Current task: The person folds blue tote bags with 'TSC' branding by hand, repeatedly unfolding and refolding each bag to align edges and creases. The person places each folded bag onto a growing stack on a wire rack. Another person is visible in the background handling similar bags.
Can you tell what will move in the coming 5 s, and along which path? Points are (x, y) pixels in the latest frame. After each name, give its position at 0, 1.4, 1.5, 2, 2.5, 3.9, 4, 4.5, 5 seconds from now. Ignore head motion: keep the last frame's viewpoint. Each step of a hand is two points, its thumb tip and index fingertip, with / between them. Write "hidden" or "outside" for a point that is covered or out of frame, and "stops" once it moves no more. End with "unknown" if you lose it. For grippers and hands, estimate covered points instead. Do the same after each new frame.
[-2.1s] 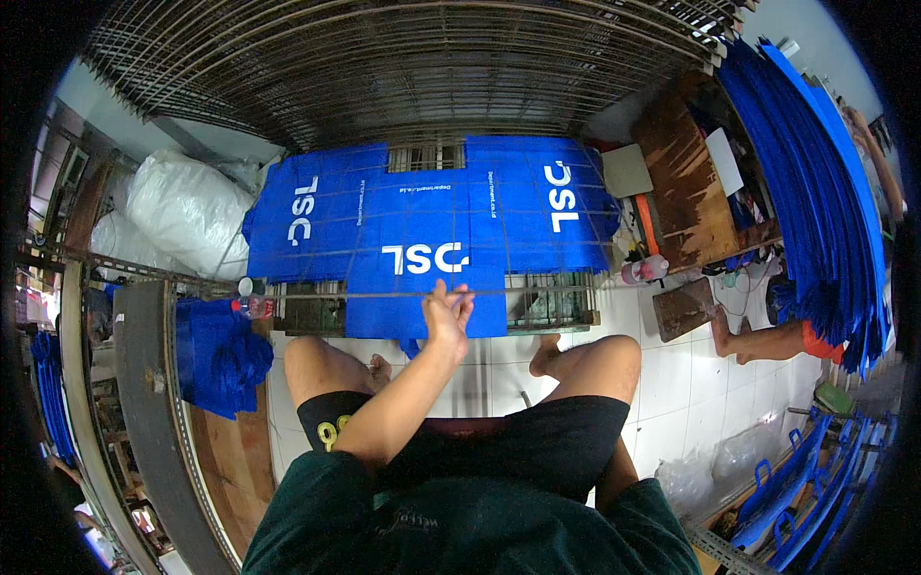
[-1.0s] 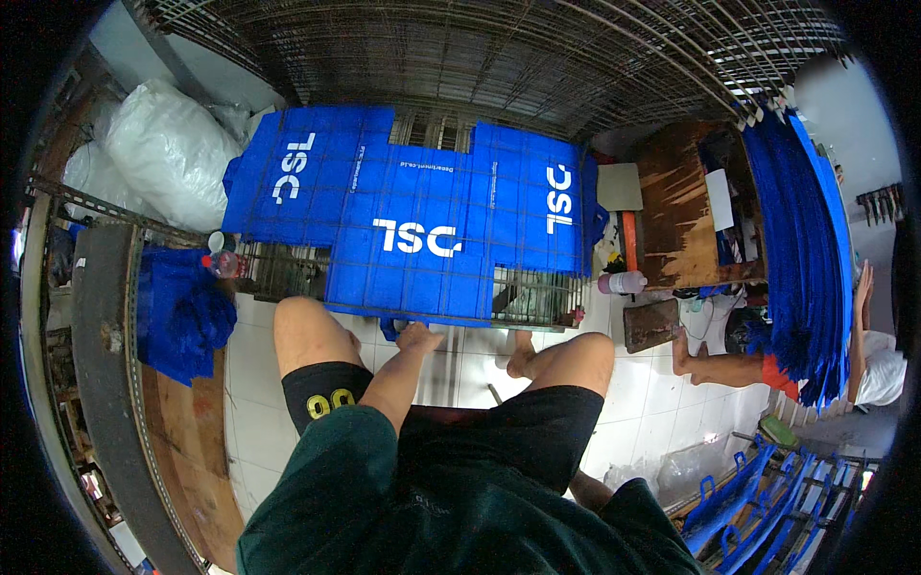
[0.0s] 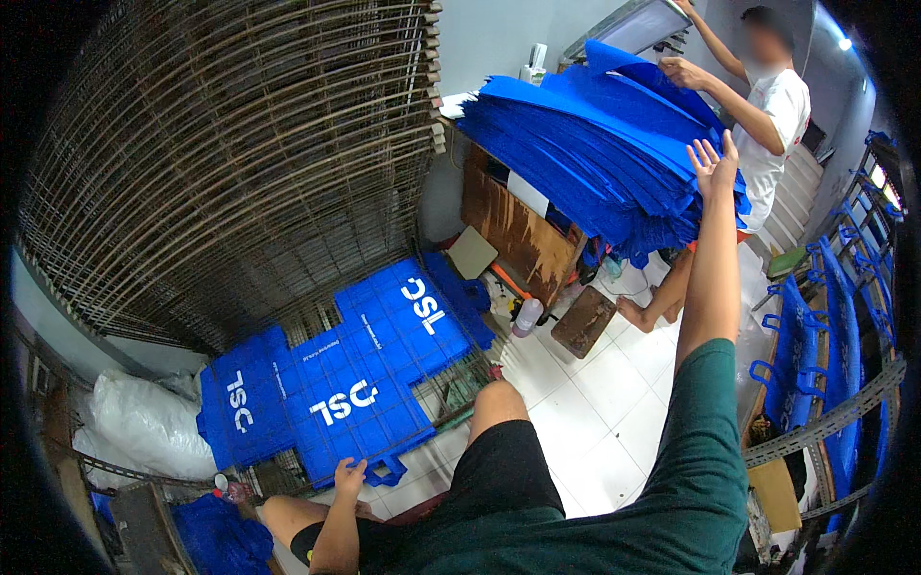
blue DSL tote bag: (640, 79) (471, 348) (390, 377) (366, 462) (330, 417) (348, 400) stops
left hand: (366, 462)/(353, 459) (378, 299)/(369, 272) (308, 336)/(291, 299) (279, 476)/(266, 453) (255, 453)/(240, 422) (309, 461)/(297, 452) stops
right hand: (725, 131)/(726, 140) (497, 408)/(504, 356) (513, 413)/(500, 377) (447, 422)/(417, 385) (422, 389)/(400, 354) (439, 416)/(433, 409) stops

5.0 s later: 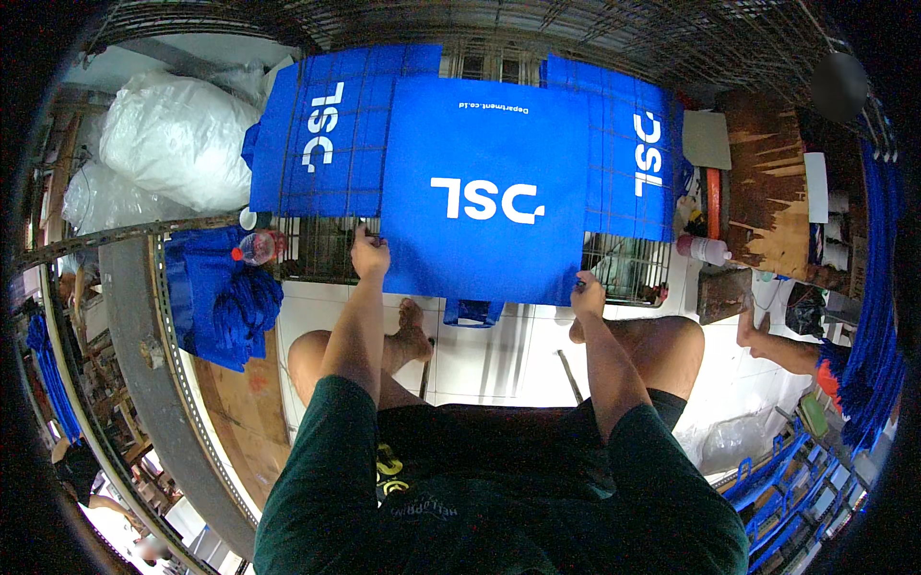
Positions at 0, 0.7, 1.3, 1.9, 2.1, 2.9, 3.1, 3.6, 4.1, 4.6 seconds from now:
blue DSL tote bag: hidden hidden hidden hidden hidden hidden hidden (690, 308) (572, 297) (442, 304)
left hand: (381, 243)/(362, 226) (499, 382)/(502, 338) (492, 379)/(481, 357) (471, 368)/(459, 349) (480, 370)/(469, 351) (453, 352)/(440, 327) (450, 339)/(455, 307) (348, 357)/(420, 292) (257, 471)/(292, 377) (85, 317)/(148, 301)
right hand: (578, 289)/(579, 274) (634, 251)/(642, 236) unknown

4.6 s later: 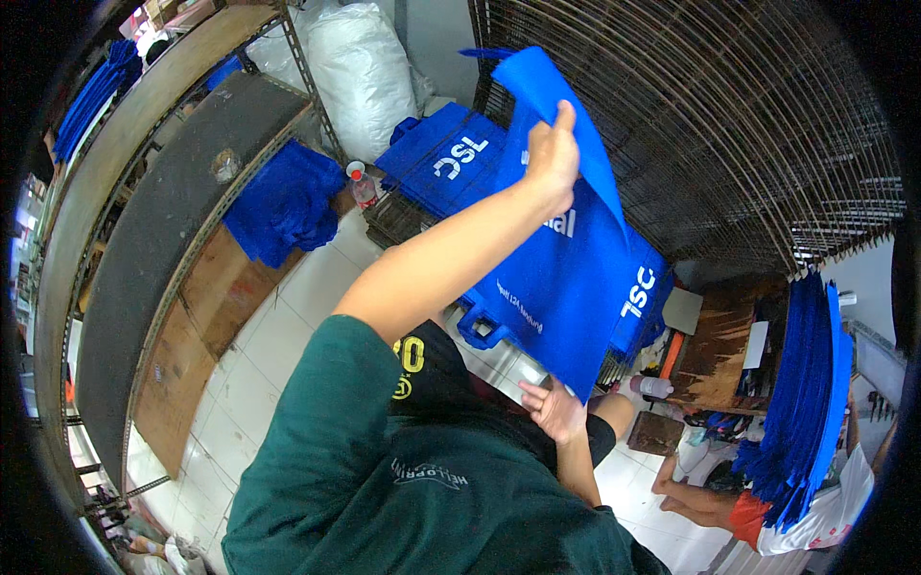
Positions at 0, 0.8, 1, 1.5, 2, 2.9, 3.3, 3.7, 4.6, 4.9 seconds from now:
blue DSL tote bag: (564, 230) (492, 130) (493, 124) (473, 163) (469, 168) (474, 175) (471, 173) (473, 165) stops
left hand: (563, 103)/(583, 127) (428, 47)/(438, 52) (420, 49)/(432, 54) (402, 163)/(395, 165) (411, 176)/(386, 173) (409, 191)/(396, 182) (404, 197)/(393, 185) (408, 195)/(388, 183) (473, 238)/(467, 209) (537, 378)/(548, 342)
right hand: (587, 373)/(550, 366) (590, 180)/(593, 163) (575, 186)/(584, 164) (508, 226)/(519, 212) (504, 232)/(514, 219) (503, 259)/(506, 258) (505, 253)/(509, 253) (552, 302)/(553, 302) (817, 474)/(814, 480) (829, 501)/(812, 497)

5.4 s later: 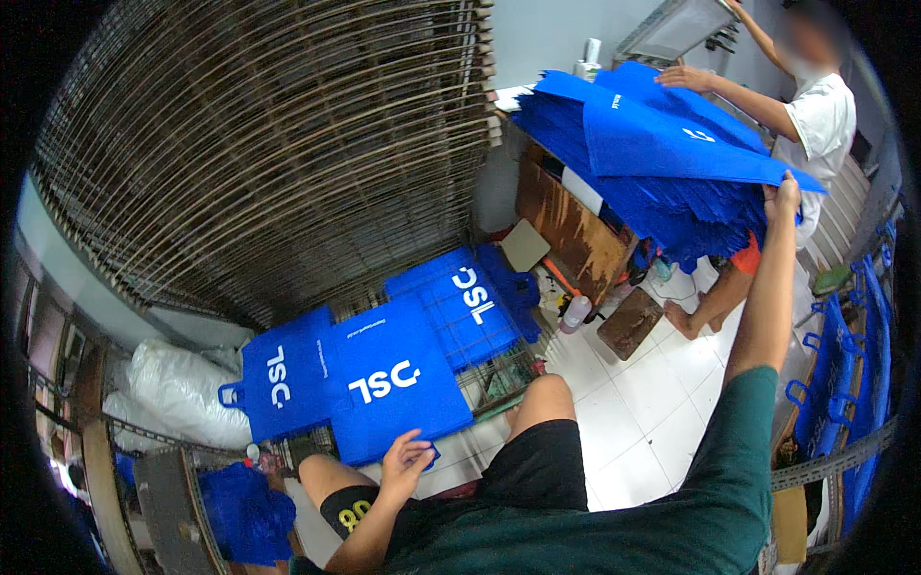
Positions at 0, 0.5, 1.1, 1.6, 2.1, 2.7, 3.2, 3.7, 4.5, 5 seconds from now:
blue DSL tote bag: (676, 132) (628, 197) (431, 369) (450, 271) (451, 302) (458, 304) (456, 308) (449, 306) stops
wire drying rack tray: hidden hidden hidden hidden hidden hidden hidden hidden (339, 287) (370, 367)
left hand: (430, 456)/(418, 435) (420, 363)/(498, 351) (276, 426)/(292, 411) (353, 289)/(350, 282) (418, 372)/(403, 366) (426, 379)/(412, 378) (426, 384)/(414, 385) (424, 370)/(409, 369) (275, 274)/(281, 271) (372, 424)/(387, 428)
right hand: (779, 165)/(769, 160) (775, 191)/(770, 152) (521, 272)/(516, 255) (518, 194)/(516, 190) (539, 309)/(540, 307) (541, 327)/(552, 317) (552, 323)/(555, 322) (543, 332)/(559, 326) (573, 387)/(581, 375) (552, 396)/(570, 379)

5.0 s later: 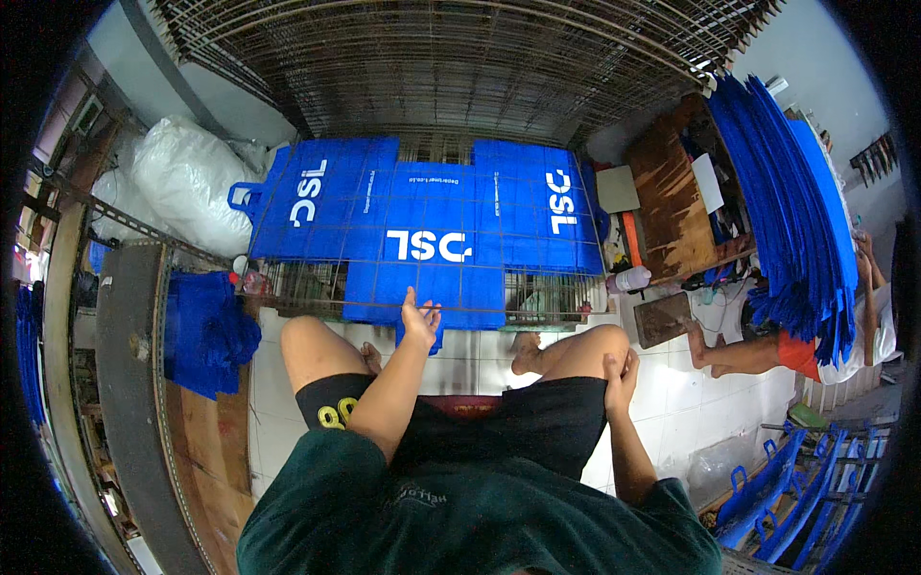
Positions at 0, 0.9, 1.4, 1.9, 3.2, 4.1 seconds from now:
blue DSL tote bag: hidden hidden hidden hidden (866, 219) (834, 219)
left hand: (408, 287)/(418, 297) (431, 303)/(408, 304) (435, 354)/(431, 352) (451, 359)/(444, 356) (441, 379)/(433, 363) (619, 335)/(617, 306)
right hand: (611, 356)/(627, 348) (602, 342)/(619, 334) (595, 340)/(612, 331) (602, 346)/(617, 336) (828, 313)/(828, 306) (867, 298)/(867, 293)

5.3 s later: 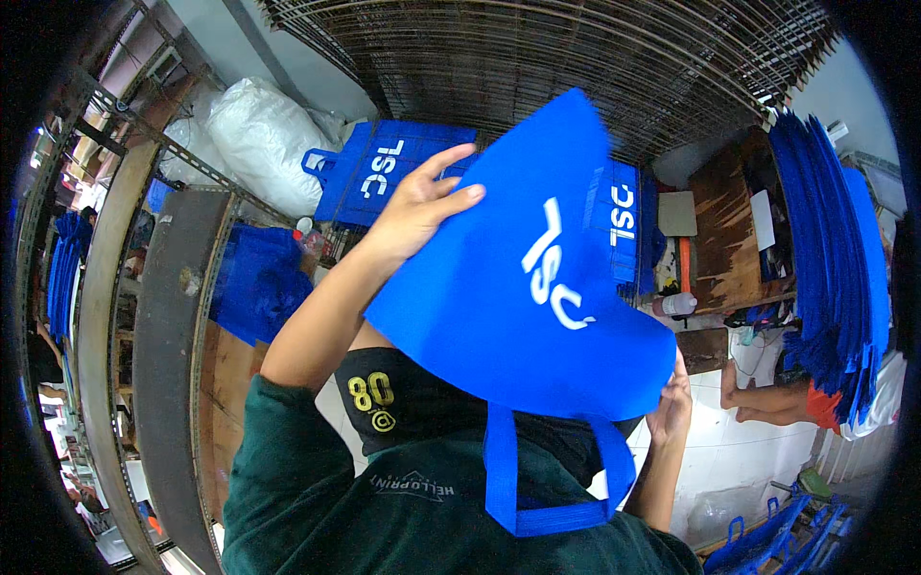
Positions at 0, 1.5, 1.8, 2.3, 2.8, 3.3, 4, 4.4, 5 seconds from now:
blue DSL tote bag: (532, 287) (492, 237) stops
left hand: (479, 189)/(477, 153) (409, 275)/(412, 260) (406, 272)/(408, 260) (404, 269)/(404, 258) (403, 271)/(399, 256) (403, 274)/(396, 258) (402, 272)/(395, 258) (425, 232)/(395, 215) (475, 336)/(479, 304)
right hand: (665, 387)/(667, 337) (556, 329)/(560, 322) (556, 327)/(559, 322) (554, 327)/(559, 321) (550, 329)/(557, 324) (553, 328)/(556, 322) (553, 327)/(556, 322) (549, 303)/(559, 297) (693, 261)/(698, 251)

